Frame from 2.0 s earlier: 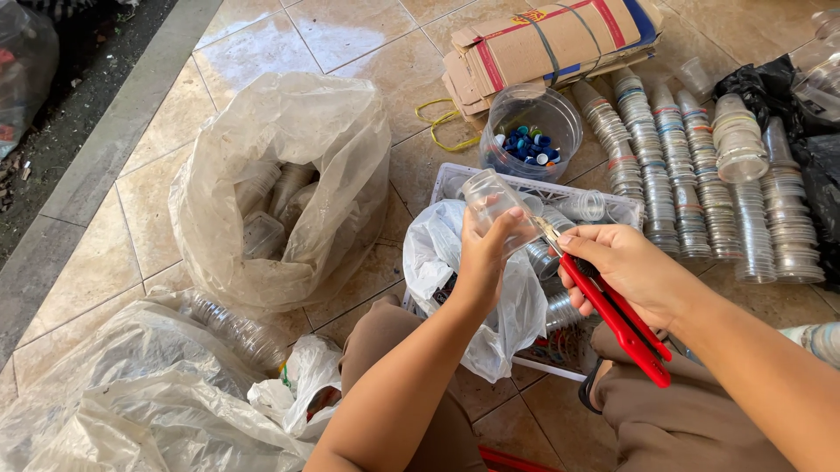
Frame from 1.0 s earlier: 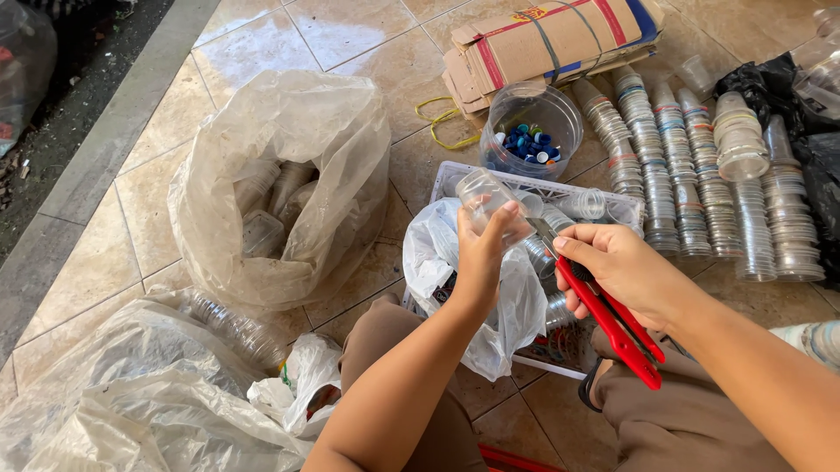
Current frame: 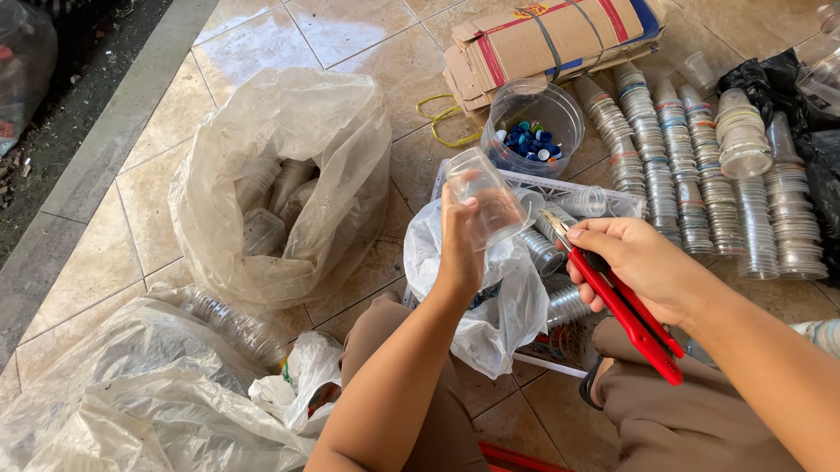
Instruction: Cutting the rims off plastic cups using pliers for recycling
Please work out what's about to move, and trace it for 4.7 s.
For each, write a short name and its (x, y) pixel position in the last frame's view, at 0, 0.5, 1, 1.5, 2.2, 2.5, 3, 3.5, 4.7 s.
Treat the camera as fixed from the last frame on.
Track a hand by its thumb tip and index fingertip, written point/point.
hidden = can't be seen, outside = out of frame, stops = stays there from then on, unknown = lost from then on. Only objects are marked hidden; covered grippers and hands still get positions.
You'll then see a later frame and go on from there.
red utility cutter: (617, 299) (606, 309) (599, 302) (590, 296) (598, 300) (600, 301) (601, 303) (586, 304) (584, 297)
clear plastic cup: (486, 197) (491, 194) (502, 201) (493, 205) (487, 191) (486, 189) (484, 193) (489, 194) (495, 206)
left hand: (471, 201)/(476, 172) (483, 204)/(479, 170) (490, 192)/(504, 185) (490, 190)/(489, 193) (477, 183)/(482, 185) (478, 183)/(482, 178) (480, 189)/(482, 176) (482, 189)/(485, 180) (495, 192)/(486, 200)
right hand: (575, 234)/(566, 251) (563, 249)/(557, 264) (559, 239)/(553, 255) (552, 236)/(548, 250) (559, 237)/(551, 249) (558, 238)/(549, 251) (557, 242)/(551, 258) (548, 241)/(541, 254) (553, 235)/(542, 246)

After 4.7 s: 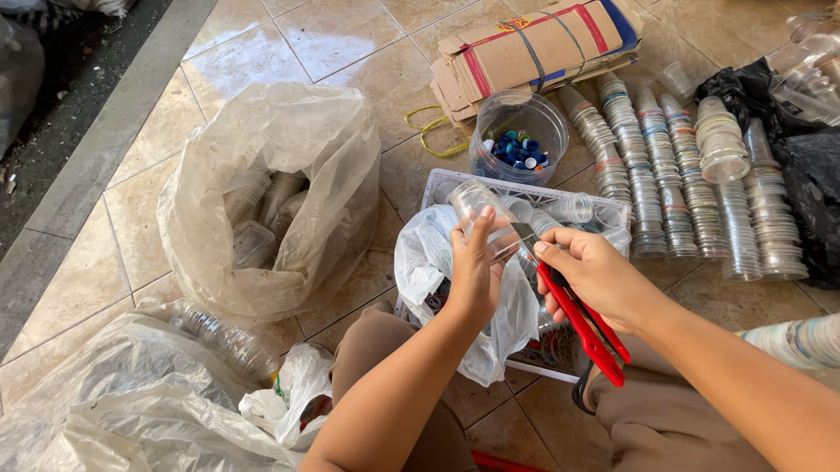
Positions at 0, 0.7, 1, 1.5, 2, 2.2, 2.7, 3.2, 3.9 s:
red utility cutter: (574, 307) (576, 310) (576, 313) (591, 314) (582, 303) (581, 304) (582, 304) (587, 303) (589, 309)
clear plastic cup: (484, 218) (483, 221) (483, 221) (502, 216) (493, 214) (496, 216) (488, 212) (480, 208) (497, 215)

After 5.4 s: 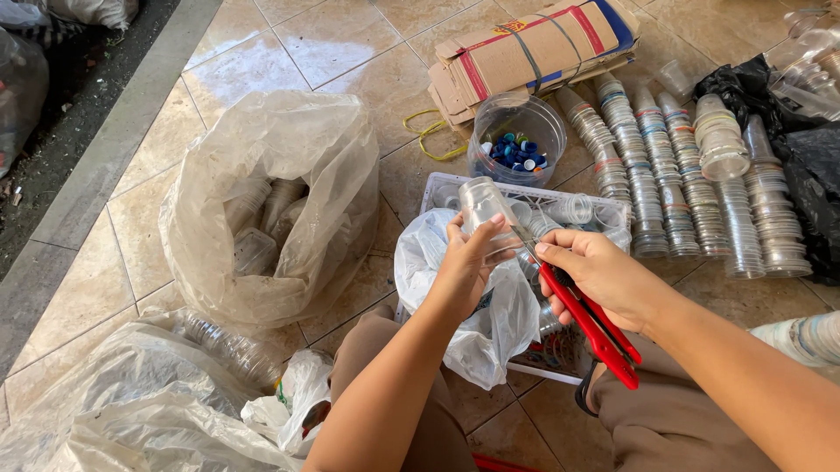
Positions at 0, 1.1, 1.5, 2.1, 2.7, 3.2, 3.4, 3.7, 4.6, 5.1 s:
red utility cutter: (581, 309) (571, 304) (577, 301) (583, 304) (583, 304) (573, 305) (574, 305) (591, 297) (578, 243) (598, 269)
clear plastic cup: (491, 218) (484, 213) (485, 209) (488, 216) (487, 217) (477, 223) (481, 227) (486, 219) (510, 229) (492, 231)
left hand: (498, 215)/(469, 210) (490, 209)/(460, 209) (492, 205)/(459, 205) (491, 205)/(465, 211) (490, 205)/(460, 212) (478, 211)/(457, 224) (478, 213)/(457, 230) (478, 206)/(464, 221) (522, 220)/(483, 227) (472, 214)/(473, 236)
right hand: (542, 248)/(534, 258) (538, 245)/(529, 254) (545, 242)/(532, 250) (550, 245)/(537, 256) (549, 245)/(538, 257) (543, 246)/(532, 258) (545, 246)/(532, 257) (555, 230)/(547, 237) (560, 257)/(559, 260) (558, 234)/(558, 234)

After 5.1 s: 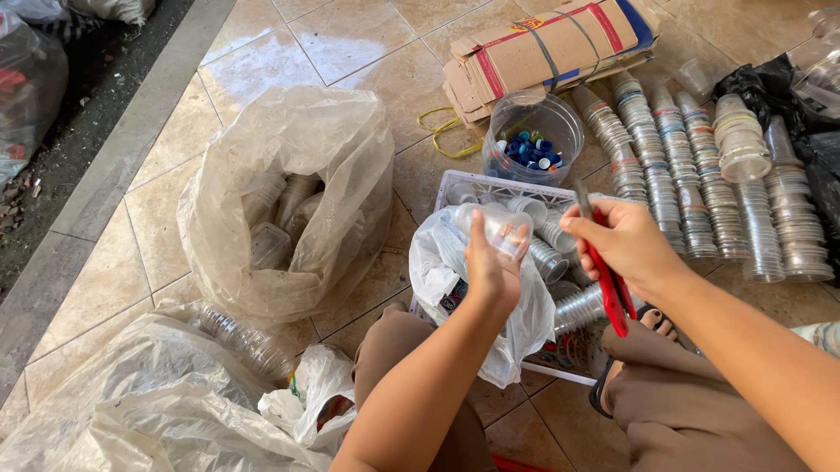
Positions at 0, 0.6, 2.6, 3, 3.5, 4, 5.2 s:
red utility cutter: (602, 265) (644, 266) outside (573, 270) (628, 222) (668, 260) (663, 256)
clear plastic cup: (496, 228) (511, 204) hidden hidden hidden hidden hidden
clear plastic cup: hidden hidden hidden hidden (566, 223) (601, 293) (585, 289)
left hand: (477, 211)/(477, 233) (495, 213)/(493, 191) (425, 189)/(428, 215) (417, 203)/(426, 189) (456, 203)/(459, 190) (588, 333)/(610, 283) (604, 312)/(578, 242)
right hand: (563, 230)/(563, 230) (589, 232)/(572, 193) (814, 241)/(797, 239) (556, 245)/(566, 249) (592, 226)/(598, 222) (639, 311)/(643, 304) (616, 279)/(616, 254)

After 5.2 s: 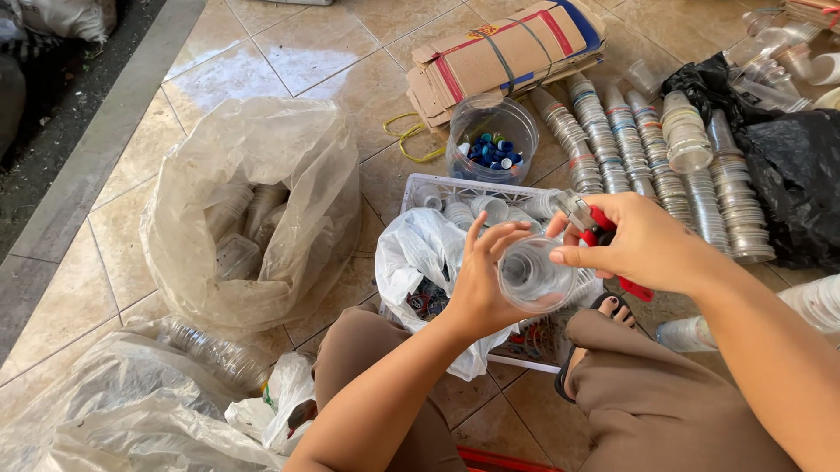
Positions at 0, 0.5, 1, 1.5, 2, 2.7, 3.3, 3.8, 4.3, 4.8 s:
red utility cutter: (602, 240) (599, 250) (613, 259) (599, 265) (623, 226) (595, 268) (597, 273) (597, 277) (596, 279) (591, 282)
clear plastic cup: (535, 274) (514, 308) (477, 308) (478, 314) (481, 309) (485, 303) (481, 303) (479, 303) (482, 298) (484, 295)
left hand: (555, 296)/(526, 230) (496, 304)/(554, 303) (471, 297)/(521, 324) (483, 303)/(521, 326) (448, 299)/(428, 282) (490, 287)/(522, 312) (485, 280)/(519, 310) (483, 280)/(518, 311) (487, 276)/(519, 306) (485, 281)/(514, 298)
right hand: (562, 263)/(563, 241) (563, 260)/(574, 261) (559, 271)/(563, 261) (555, 280)/(556, 267) (598, 234)/(603, 224) (540, 277)/(573, 283) (535, 280)/(568, 284) (533, 285)/(564, 289) (533, 284)/(563, 289) (531, 287)/(556, 294)

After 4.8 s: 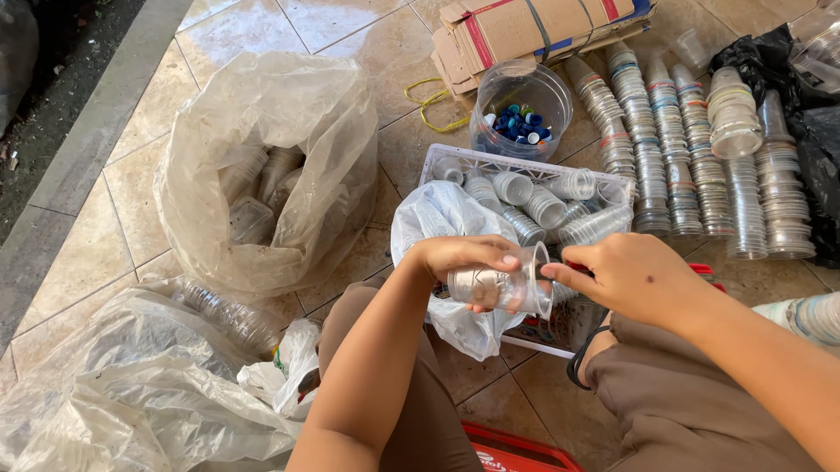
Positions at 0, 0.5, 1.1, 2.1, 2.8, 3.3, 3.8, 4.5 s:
red utility cutter: (619, 271) (601, 276) (624, 294) (561, 262) (619, 236) (588, 220) (606, 264) (620, 279)
clear plastic cup: (503, 279) (494, 270) (482, 260) (454, 231) (551, 247) (546, 252) (535, 232) (529, 210)
left hand: (506, 264)/(534, 284) (503, 255)/(525, 273) (479, 252)/(520, 255) (464, 255)/(450, 191) (545, 291)/(544, 207) (535, 226)/(545, 222) (525, 213)/(530, 211) (534, 215)/(540, 221)
right hand: (554, 273)/(580, 281) (548, 268)/(585, 293) (567, 256)/(585, 288) (519, 230)/(517, 226) (581, 234)/(575, 216) (560, 237)/(559, 227) (578, 218)/(576, 239) (583, 233)/(585, 262)

